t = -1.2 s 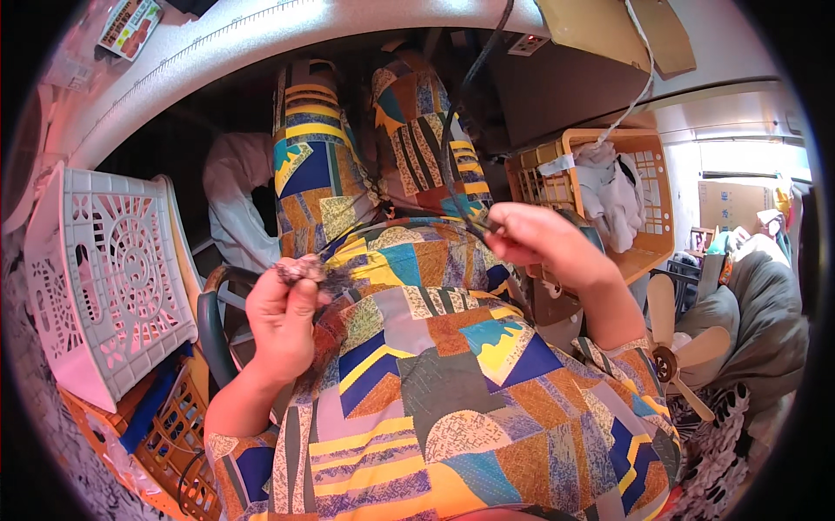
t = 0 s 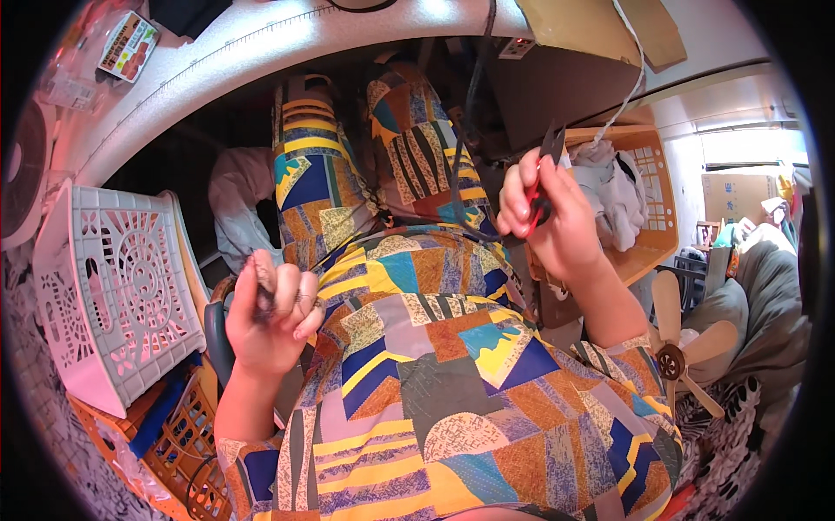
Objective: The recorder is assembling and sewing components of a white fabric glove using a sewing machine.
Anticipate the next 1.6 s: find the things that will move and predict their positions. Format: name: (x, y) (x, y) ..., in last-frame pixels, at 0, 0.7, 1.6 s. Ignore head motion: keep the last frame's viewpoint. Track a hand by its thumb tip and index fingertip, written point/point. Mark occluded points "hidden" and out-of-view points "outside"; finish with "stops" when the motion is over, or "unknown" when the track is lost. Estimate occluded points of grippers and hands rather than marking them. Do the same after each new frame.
red and black thread snips: (543, 180) (479, 291) (442, 280)
small patterned fabric piece: (265, 300) (332, 305) (340, 323)
left hand: (244, 264)/(260, 290) (366, 310)/(366, 313) (375, 319)/(372, 316)
right hand: (550, 155)/(534, 181) (472, 320)/(461, 272) (444, 291)/(442, 262)

